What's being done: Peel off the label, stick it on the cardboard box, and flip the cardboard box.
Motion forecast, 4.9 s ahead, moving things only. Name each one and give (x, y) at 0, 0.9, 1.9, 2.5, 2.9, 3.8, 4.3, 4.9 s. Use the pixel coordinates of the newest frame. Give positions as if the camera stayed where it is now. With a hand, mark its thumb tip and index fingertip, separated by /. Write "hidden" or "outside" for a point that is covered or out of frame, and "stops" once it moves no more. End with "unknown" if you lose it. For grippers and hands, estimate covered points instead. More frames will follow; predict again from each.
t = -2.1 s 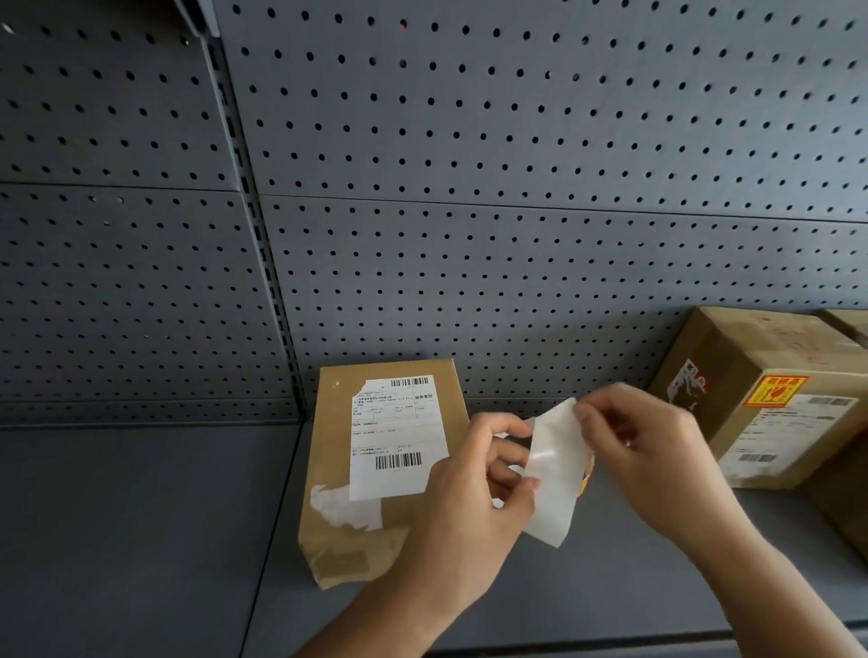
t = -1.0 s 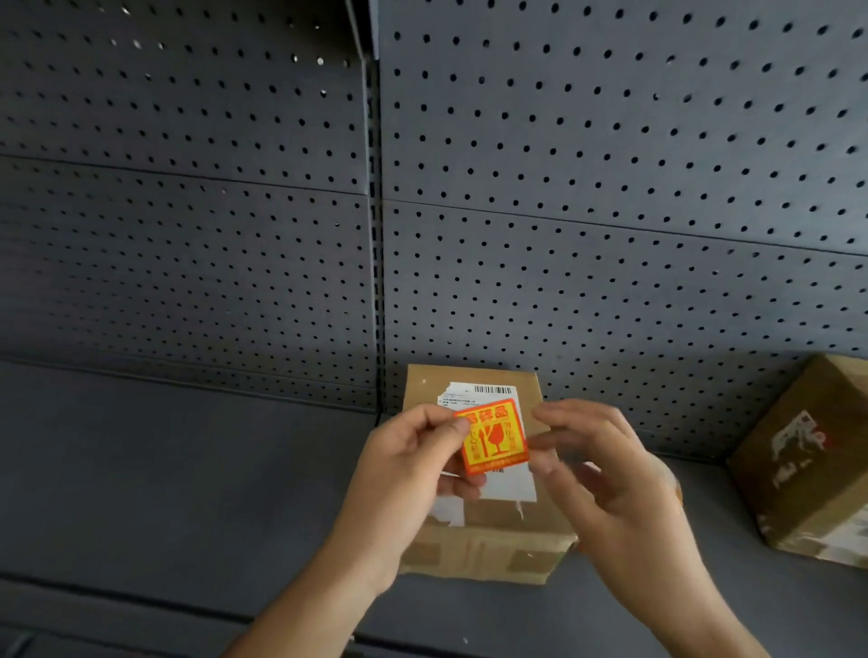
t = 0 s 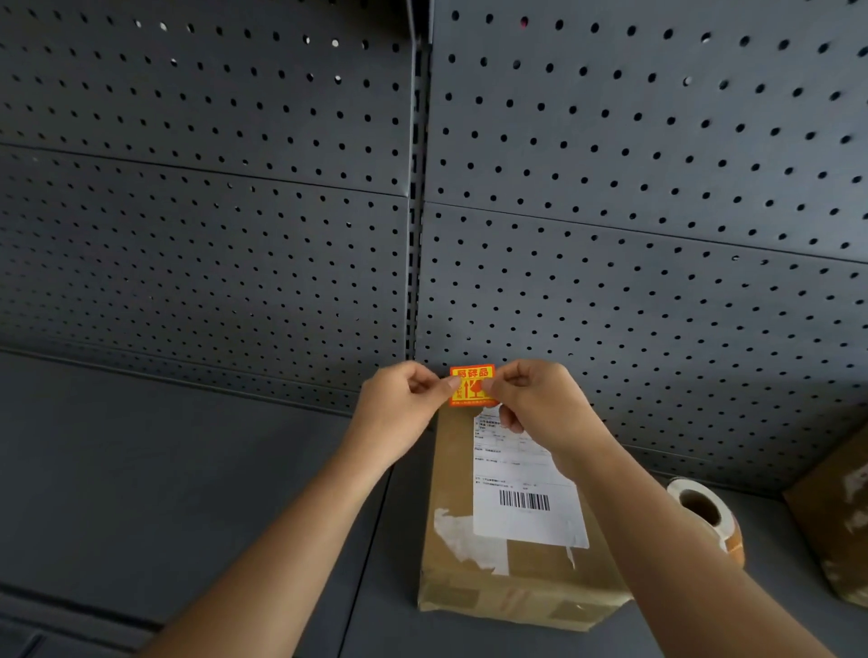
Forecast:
cardboard box with red MAKEUP print: (513, 502) (513, 502) (513, 502) (513, 502) (512, 500) (552, 482) (534, 490) (526, 499)
yellow and red fragile sticker: (472, 385) (462, 394) (470, 399) (465, 399) (467, 397) (483, 419) (457, 478) (439, 461)
left hand: (455, 375)/(444, 387) (451, 389)/(442, 398) (449, 371)/(454, 387) (447, 371)/(452, 390) (438, 378)/(438, 386) (466, 539)/(449, 446) (442, 561)/(403, 496) outside/(496, 548)
right hand: (487, 379)/(485, 391) (475, 386)/(476, 397) (488, 378)/(489, 385) (483, 375)/(488, 388) (521, 370)/(512, 359) (585, 575)/(632, 495) (654, 588)/(668, 532) (672, 492)/(632, 464)

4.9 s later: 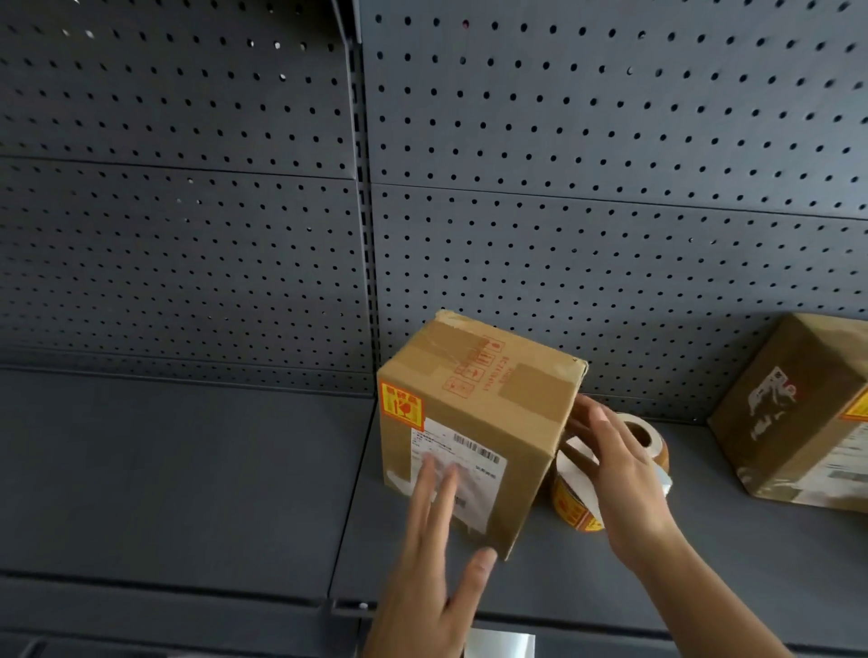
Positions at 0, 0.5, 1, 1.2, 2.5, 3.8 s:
cardboard box with red MAKEUP print: (477, 427) (492, 426) (494, 426) (491, 424) (469, 431) (469, 447)
roll of yellow fragile labels with backing strip: (640, 448) (640, 448) (640, 448) (640, 448) (640, 448) (618, 512)
left hand: (498, 555)/(452, 464) (462, 496)/(433, 411) (485, 604)/(467, 512) (497, 578)/(474, 491) (395, 407)/(420, 408) (445, 399)/(436, 360)
right hand: (597, 410)/(565, 392) (578, 513)/(556, 486) (580, 372)/(557, 359) (552, 364)/(521, 372) (565, 429)/(548, 411) (623, 435)/(597, 437)

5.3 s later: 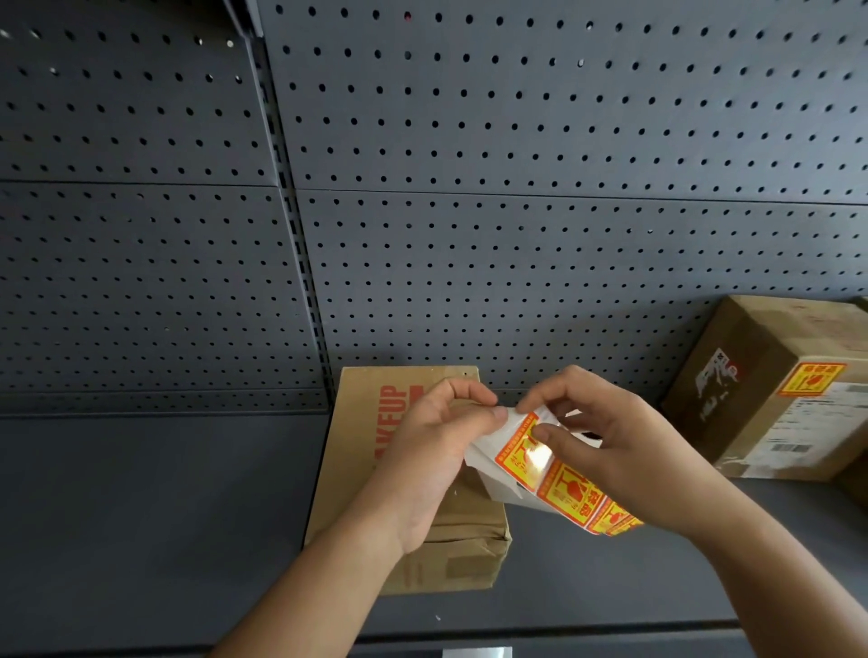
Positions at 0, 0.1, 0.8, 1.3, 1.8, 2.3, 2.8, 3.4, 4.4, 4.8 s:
roll of yellow fragile labels with backing strip: (572, 491) (574, 490) (583, 481) (585, 463) (596, 453) (585, 438) stops
yellow and red fragile sticker: (526, 453) (527, 452) (543, 454) (559, 434) (650, 385) (541, 458) (417, 374) (389, 406) (365, 382) (367, 382)
left hand: (508, 413)/(502, 406) (510, 410)/(504, 409) (515, 413)/(512, 408) (507, 416)/(510, 409) (571, 450)/(569, 450) (527, 428)/(514, 429) (401, 390)/(403, 395) (365, 392)/(367, 411) (349, 370)/(341, 387) (352, 369)/(341, 385)
right hand: (535, 427)/(519, 414) (535, 428)/(519, 413) (553, 428)/(539, 419) (599, 419)/(589, 417) (687, 359)/(692, 356) (538, 424)/(514, 382) (447, 401)/(437, 391) (412, 394)/(403, 406) (380, 366)/(382, 368) (382, 366)/(383, 368)

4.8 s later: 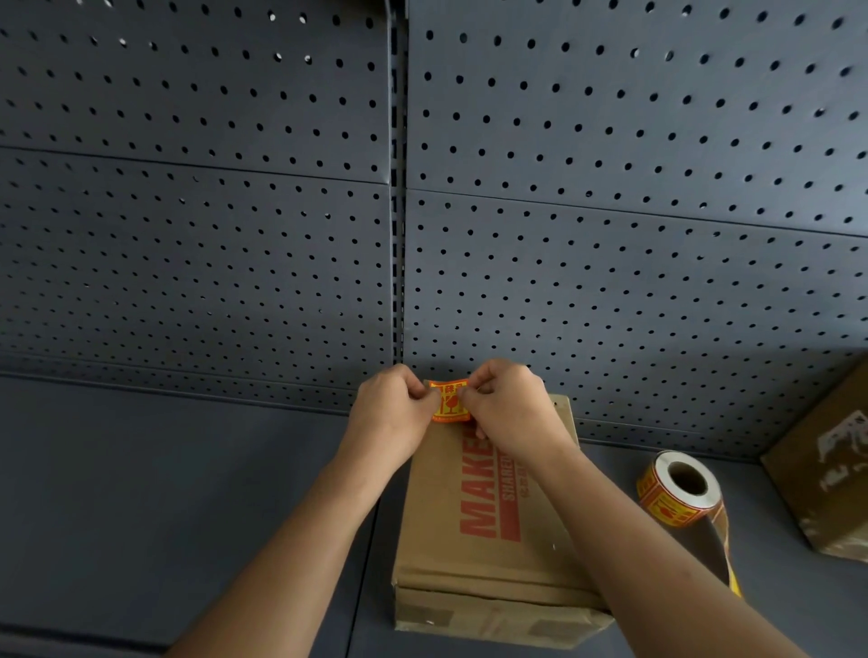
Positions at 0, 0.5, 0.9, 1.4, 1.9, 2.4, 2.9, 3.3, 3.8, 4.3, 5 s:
cardboard box with red MAKEUP print: (491, 516) (491, 516) (491, 516) (491, 516) (491, 516) (491, 516) (502, 511) (518, 496) (628, 493) outside outside
yellow and red fragile sticker: (450, 400) (447, 401) (451, 403) (445, 405) (446, 405) (449, 404) (447, 405) (456, 389) (555, 362) (854, 466) outside
left hand: (435, 385)/(422, 400) (433, 386)/(418, 404) (430, 383)/(414, 385) (431, 380)/(429, 383) (434, 381)/(433, 393) (424, 382)/(431, 404) (446, 441)/(455, 439) (472, 496)/(454, 432) (561, 536)/(526, 410) outside/(778, 511) outside
right hand: (468, 386)/(468, 387) (466, 388)/(466, 389) (474, 386)/(483, 372) (458, 388)/(473, 382) (463, 386)/(471, 386) (480, 384)/(472, 383) (566, 433)/(581, 407) (573, 520)/(563, 472) (691, 562)/(707, 470) outside unknown

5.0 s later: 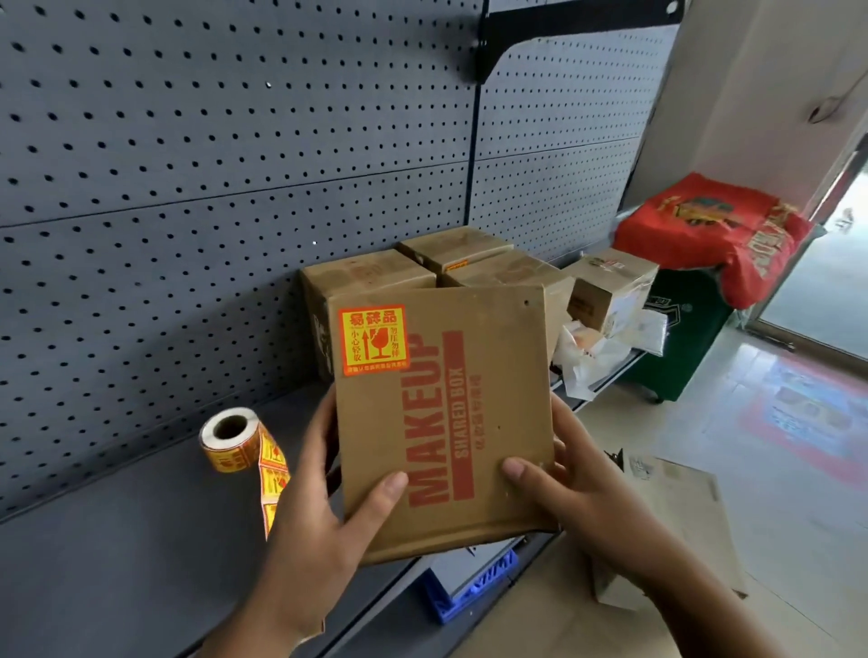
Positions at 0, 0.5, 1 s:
cardboard box with red MAKEUP print: (445, 421) (439, 381) (424, 380)
yellow and red fragile sticker: (374, 339) (383, 316) (373, 359)
left hand: (407, 487)/(348, 386) (407, 416)/(349, 349) (419, 423)/(354, 372)
right hand: (510, 466)/(528, 374) (482, 403)/(489, 342) (476, 403)/(469, 337)

